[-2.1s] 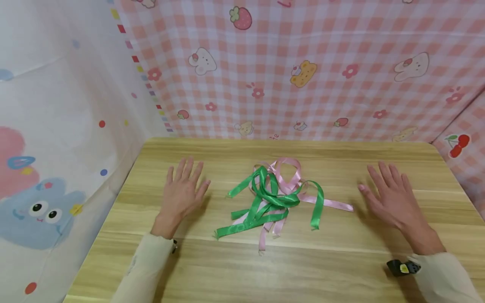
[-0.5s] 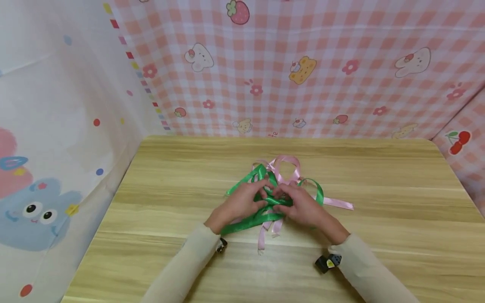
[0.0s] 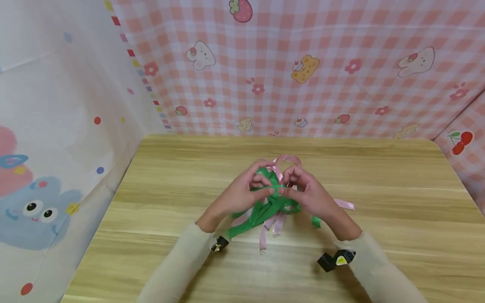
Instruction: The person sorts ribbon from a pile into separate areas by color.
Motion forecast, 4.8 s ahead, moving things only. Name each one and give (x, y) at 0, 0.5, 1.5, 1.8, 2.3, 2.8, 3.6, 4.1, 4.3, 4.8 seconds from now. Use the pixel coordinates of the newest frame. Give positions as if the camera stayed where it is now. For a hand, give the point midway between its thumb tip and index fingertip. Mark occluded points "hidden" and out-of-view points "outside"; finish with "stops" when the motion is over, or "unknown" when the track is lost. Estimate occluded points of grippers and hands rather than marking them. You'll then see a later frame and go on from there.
green satin ribbon: (276, 191) (280, 174) (281, 181) (285, 187) (286, 180) (286, 170) (281, 149) stops
left hand: (272, 177) (249, 165) (209, 173) (201, 175) (192, 170) (190, 162) (194, 146) stops
right hand: (279, 185) (310, 169) (351, 178) (368, 184) (381, 181) (379, 170) (365, 147) stops

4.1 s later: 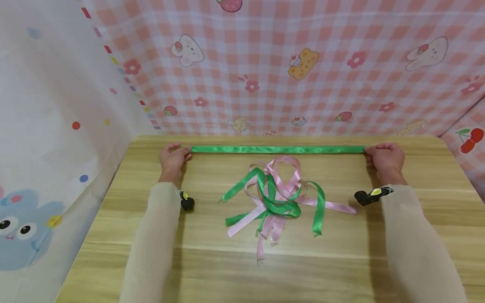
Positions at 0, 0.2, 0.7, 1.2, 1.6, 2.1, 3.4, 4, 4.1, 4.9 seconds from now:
green satin ribbon: (280, 207) (280, 207) (280, 207) (280, 207) (280, 207) (277, 206) (284, 197) (280, 196) (280, 204) (277, 214)
left hand: (188, 146) (189, 146) (187, 145) (193, 146) (251, 174) (263, 194) (268, 191) (240, 189) (242, 194) (245, 204)
right hand: (363, 147) (363, 148) (365, 147) (347, 153) (290, 178) (276, 211) (292, 198) (315, 196) (312, 201) (303, 207)

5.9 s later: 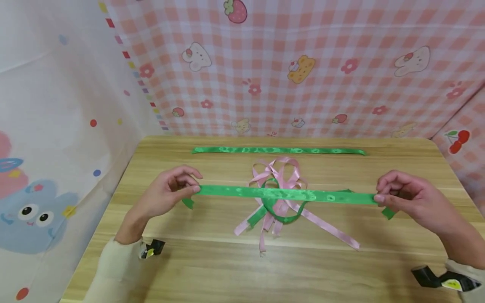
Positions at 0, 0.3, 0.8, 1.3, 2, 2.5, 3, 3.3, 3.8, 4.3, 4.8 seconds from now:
green satin ribbon: (286, 194) (289, 195) (291, 194) (290, 192) (281, 158) (276, 152) (277, 155) stops
left hand: (201, 183) (196, 183) (187, 182) (181, 176) (187, 153) (191, 150) (193, 151) (192, 151) (191, 150) (211, 153) (275, 208)
right hand: (372, 194) (382, 194) (394, 193) (396, 192) (371, 155) (357, 148) (358, 154) (358, 153) (358, 151) (338, 166) (292, 216)

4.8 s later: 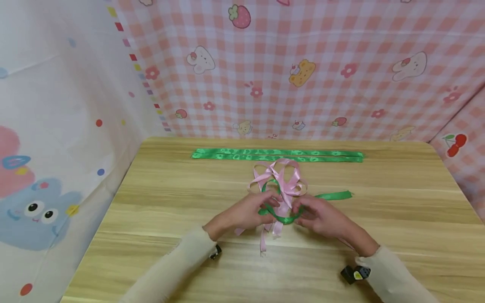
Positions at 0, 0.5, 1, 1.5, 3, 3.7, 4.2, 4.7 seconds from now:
green satin ribbon: (285, 220) (284, 230) (287, 236) (290, 217) (281, 211) (292, 202) (287, 197) (284, 174)
left hand: (275, 208) (272, 224) (275, 229) (266, 206) (230, 197) (198, 186) (181, 178) (183, 158)
right hand: (292, 216) (292, 226) (297, 225) (315, 211) (315, 204) (371, 202) (393, 201) (381, 173)

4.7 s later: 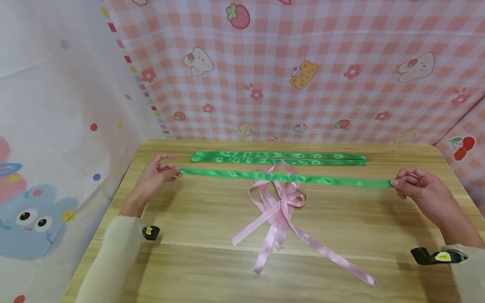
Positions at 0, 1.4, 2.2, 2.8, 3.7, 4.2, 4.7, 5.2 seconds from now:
green satin ribbon: (285, 178) (277, 169) stops
pink satin ribbon: (284, 166) (284, 166) (284, 166) (284, 166) (284, 166) (282, 183) (277, 197) (275, 187)
left hand: (181, 161) (190, 161) (190, 158) (190, 160) (244, 164) (269, 174) (267, 190) (266, 175)
right hand: (385, 178) (359, 167) (362, 164) (363, 165) (309, 169) (290, 180) (287, 190) (292, 181)

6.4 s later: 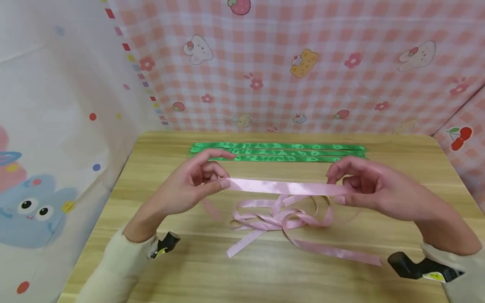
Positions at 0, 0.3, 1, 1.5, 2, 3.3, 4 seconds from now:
pink satin ribbon: (280, 188) (280, 200) (284, 197) (284, 195) (285, 196) (276, 178) (276, 177)
left hand: (230, 170) (217, 186) (193, 185) (183, 181) (177, 178) (185, 169) (185, 167)
right hand: (328, 188) (343, 195) (376, 195) (386, 195) (396, 197) (365, 175) (367, 174)

